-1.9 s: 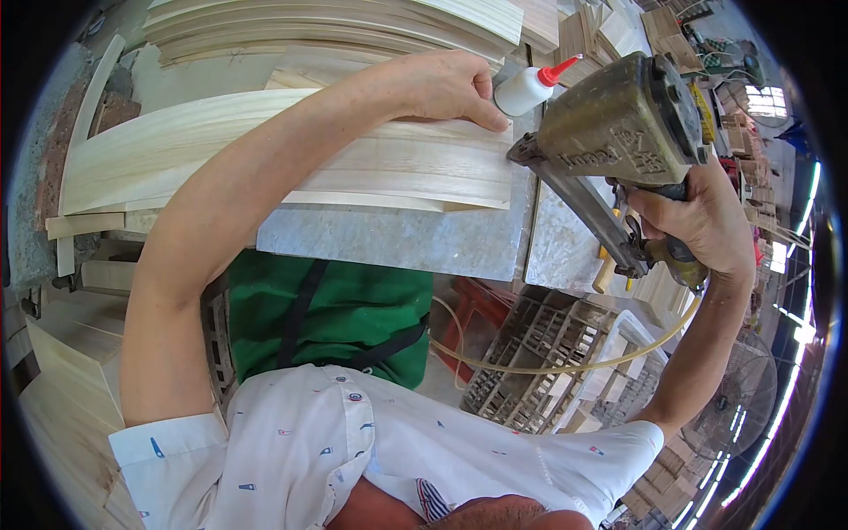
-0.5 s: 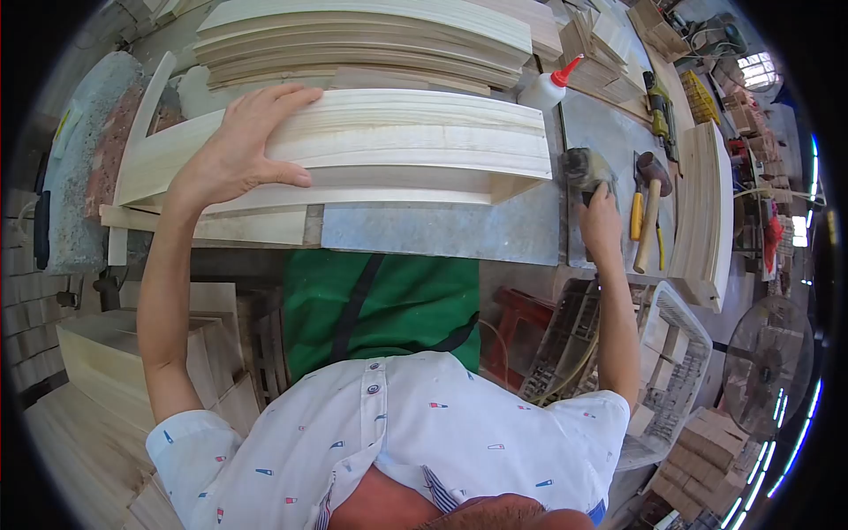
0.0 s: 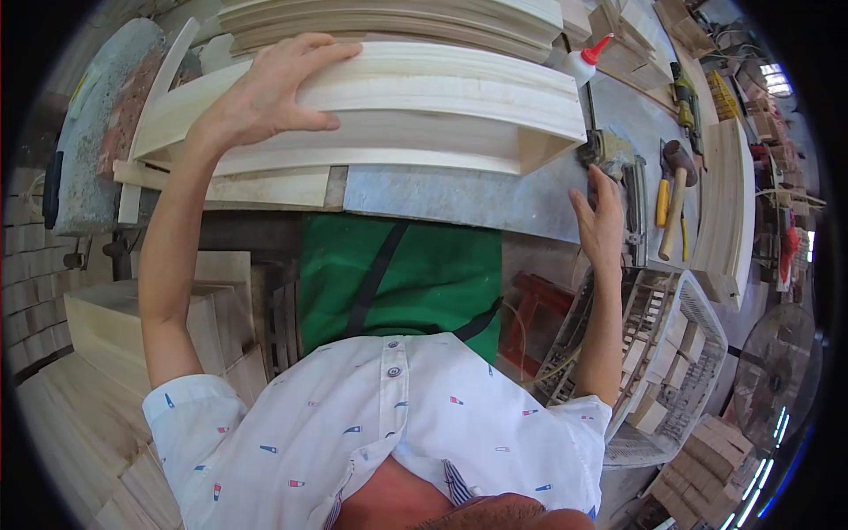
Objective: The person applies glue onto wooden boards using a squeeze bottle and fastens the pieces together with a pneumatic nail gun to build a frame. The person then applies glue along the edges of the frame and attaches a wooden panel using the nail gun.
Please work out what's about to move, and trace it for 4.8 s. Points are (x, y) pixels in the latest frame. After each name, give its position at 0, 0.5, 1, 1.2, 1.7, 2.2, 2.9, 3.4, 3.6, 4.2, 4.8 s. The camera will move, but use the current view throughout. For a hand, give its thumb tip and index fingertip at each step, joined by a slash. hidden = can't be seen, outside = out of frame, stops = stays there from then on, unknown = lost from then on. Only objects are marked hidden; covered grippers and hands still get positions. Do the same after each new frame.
rectangular wooden frame: (371, 113) (386, 149) (423, 155) (425, 149) (421, 152) (398, 145) (357, 131) stops
white glue bottle with red nozzle: (578, 66) (578, 66) (578, 66) (578, 66) (578, 66) (580, 62) (302, 161) (241, 159) (241, 115) (185, 127) (175, 136)
left hand: (320, 118)/(353, 46) (380, 195)/(419, 140) (387, 205)/(417, 184) (390, 199)/(416, 179) (395, 200)/(421, 176) (399, 200)/(419, 179) (321, 192)/(306, 135) (266, 170)/(252, 141) (296, 196)/(261, 161) (297, 195)/(295, 178) (294, 196)/(293, 178)
right hand: (574, 194)/(594, 166) (600, 206)/(594, 190) (616, 215)/(610, 199) (637, 176)/(632, 161) (579, 93)/(595, 83) (579, 72)/(578, 71) (355, 168)/(395, 77) (294, 148)/(300, 119) (278, 107)/(295, 62) (203, 117)/(217, 80) (195, 125)/(204, 94)

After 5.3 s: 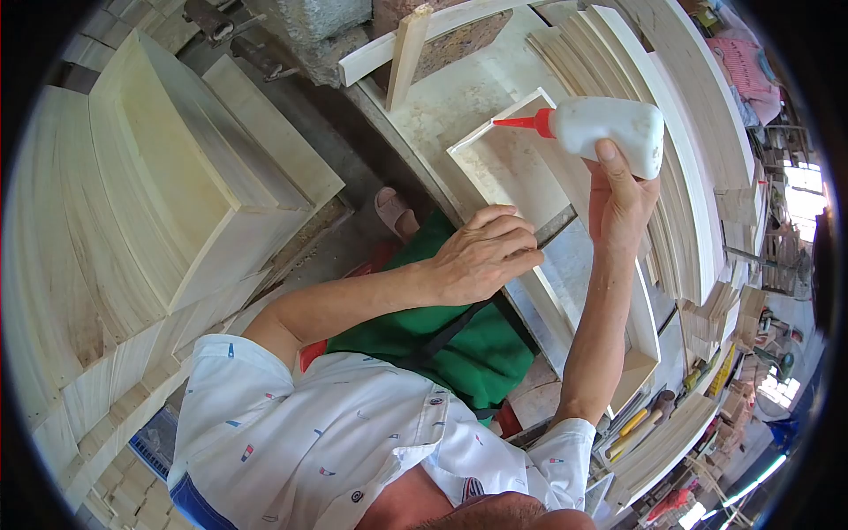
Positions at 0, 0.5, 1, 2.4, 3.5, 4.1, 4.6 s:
white glue bottle with red nozzle: (600, 132) (629, 108) (642, 110) (699, 308) (689, 401) (681, 415) (662, 438)
right hand: (605, 142)/(619, 113) (630, 112)/(643, 96) (644, 110)/(654, 98) (699, 312)/(710, 299) (689, 402)/(697, 398) (682, 416)/(689, 414) (663, 441)/(672, 438)

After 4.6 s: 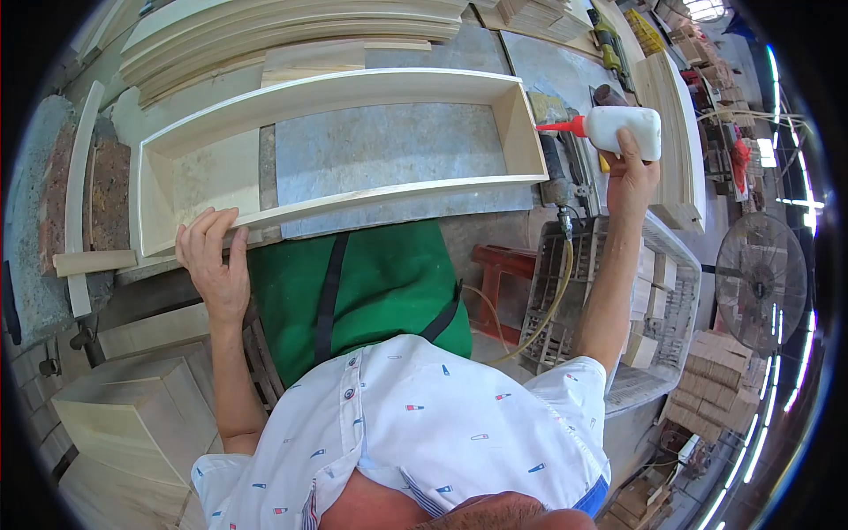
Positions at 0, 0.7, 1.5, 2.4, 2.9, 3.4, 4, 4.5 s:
white glue bottle with red nozzle: (619, 131) (630, 193) (136, 201) (168, 199) (286, 165) (437, 168) (553, 185) (606, 199)
left hand: (240, 231)/(233, 210) (240, 232)/(232, 211) (172, 267)/(129, 266) (175, 261)/(138, 254) (176, 257)/(141, 252) (176, 255)/(147, 250) stops
right hand: (624, 132)/(632, 117) (636, 198)/(646, 180) (140, 209)/(148, 142) (175, 212)/(183, 145) (292, 191)/(316, 109) (433, 197)/(468, 115) (551, 205)/(573, 154) (601, 213)/(622, 178)

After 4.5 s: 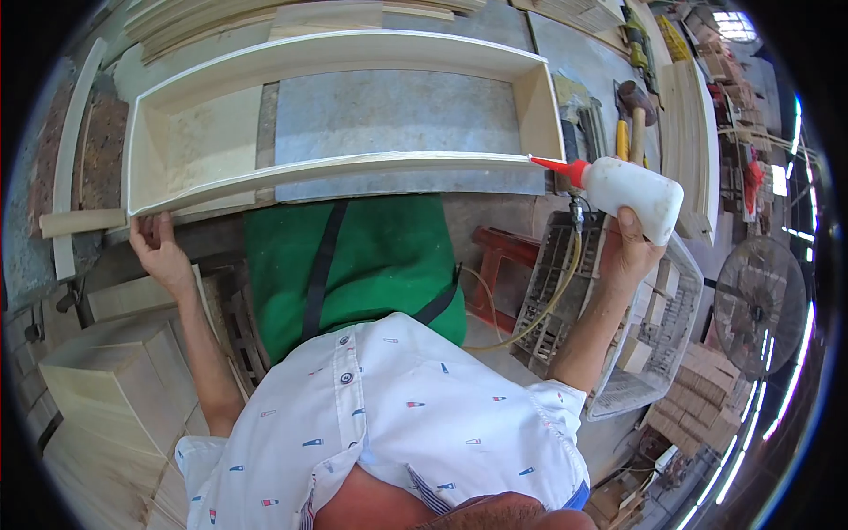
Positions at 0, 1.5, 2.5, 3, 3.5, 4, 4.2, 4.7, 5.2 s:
white glue bottle with red nozzle: (628, 195) (553, 32) (507, 17) stops
thin plywood panel: hidden outside outside outside outside outside outside outside (411, 93)
right hand: (622, 209)/(646, 175) (563, 38)/(563, 14) (572, 88)/(560, 88) outside outside outside outside (626, 45)/(620, 39) (571, 149)/(567, 142)

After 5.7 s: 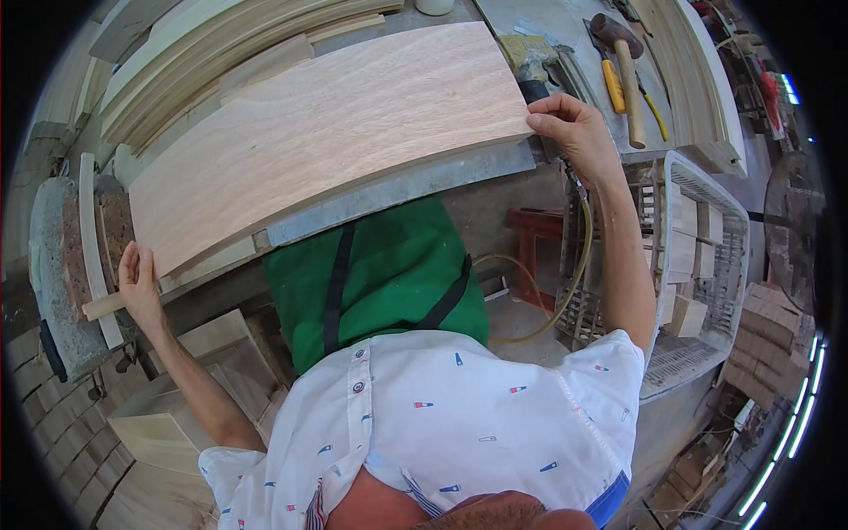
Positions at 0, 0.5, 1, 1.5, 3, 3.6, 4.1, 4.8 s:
pneumatic nail gun: (538, 74) (538, 74) (538, 74) (538, 74) (619, 92) (604, 142) (598, 140) (428, 176)
thin plywood panel: (331, 126) (337, 126) (343, 122) (358, 118) (317, 134) (311, 138) (310, 140) (176, 225)
left hand: (144, 250)/(133, 242) (144, 251)/(136, 244) (145, 252)/(137, 245) (377, 169)/(377, 123) (491, 142)/(503, 126) (487, 142)/(502, 126) (487, 142)/(502, 127) (162, 285)/(140, 271)
right hand: (529, 118)/(530, 111) (529, 118)/(529, 111) (529, 116)/(529, 113) (542, 108)/(535, 106) (610, 89)/(620, 98) (609, 164)/(617, 167) (604, 165)/(617, 172) (458, 179)/(479, 150)

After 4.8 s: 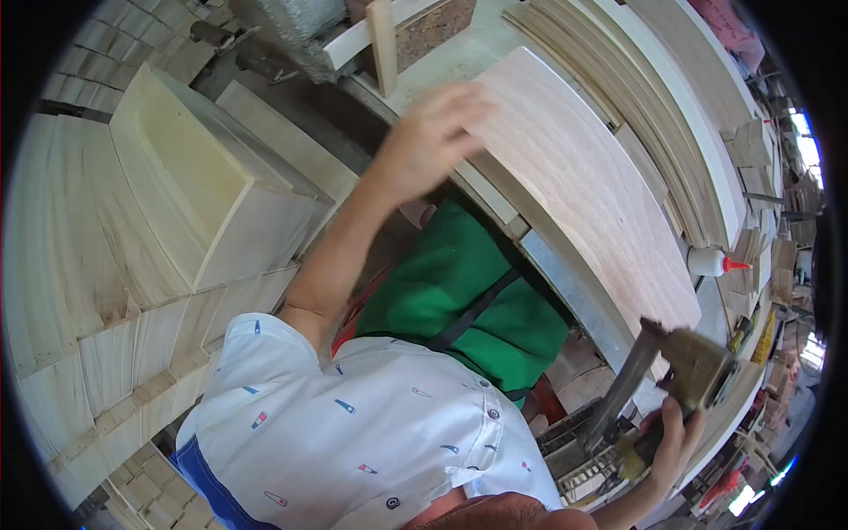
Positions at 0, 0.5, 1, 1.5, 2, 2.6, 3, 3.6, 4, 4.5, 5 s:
pneumatic nail gun: (669, 387) (652, 265) (615, 192) (533, 104) (521, 100) (620, 220) (616, 227) (663, 330) (658, 331) (675, 402) (672, 391)
thin plywood panel: (590, 185) (557, 149) (537, 125) (545, 160) (539, 163) (552, 142) (548, 143) (575, 170) (577, 177) (606, 215) (608, 219)
left hand: (480, 142)/(489, 106) (443, 109)/(453, 95) (443, 110)/(455, 94) (442, 111)/(454, 96) (439, 109)/(452, 97) (439, 109)/(453, 95) (442, 109)/(453, 96) (441, 108)/(454, 94) (439, 109)/(451, 91) (429, 102)/(443, 85) (431, 102)/(443, 84)
right hand: (671, 400)/(675, 392) (645, 281)/(648, 274) (604, 206)/(611, 206) (512, 114)/(533, 126) (501, 109)/(522, 121) (612, 238)/(622, 243) (609, 248)/(616, 252) (656, 348)/(658, 344) (651, 353)/(653, 349) (670, 414)/(669, 413) (665, 403)/(666, 405)

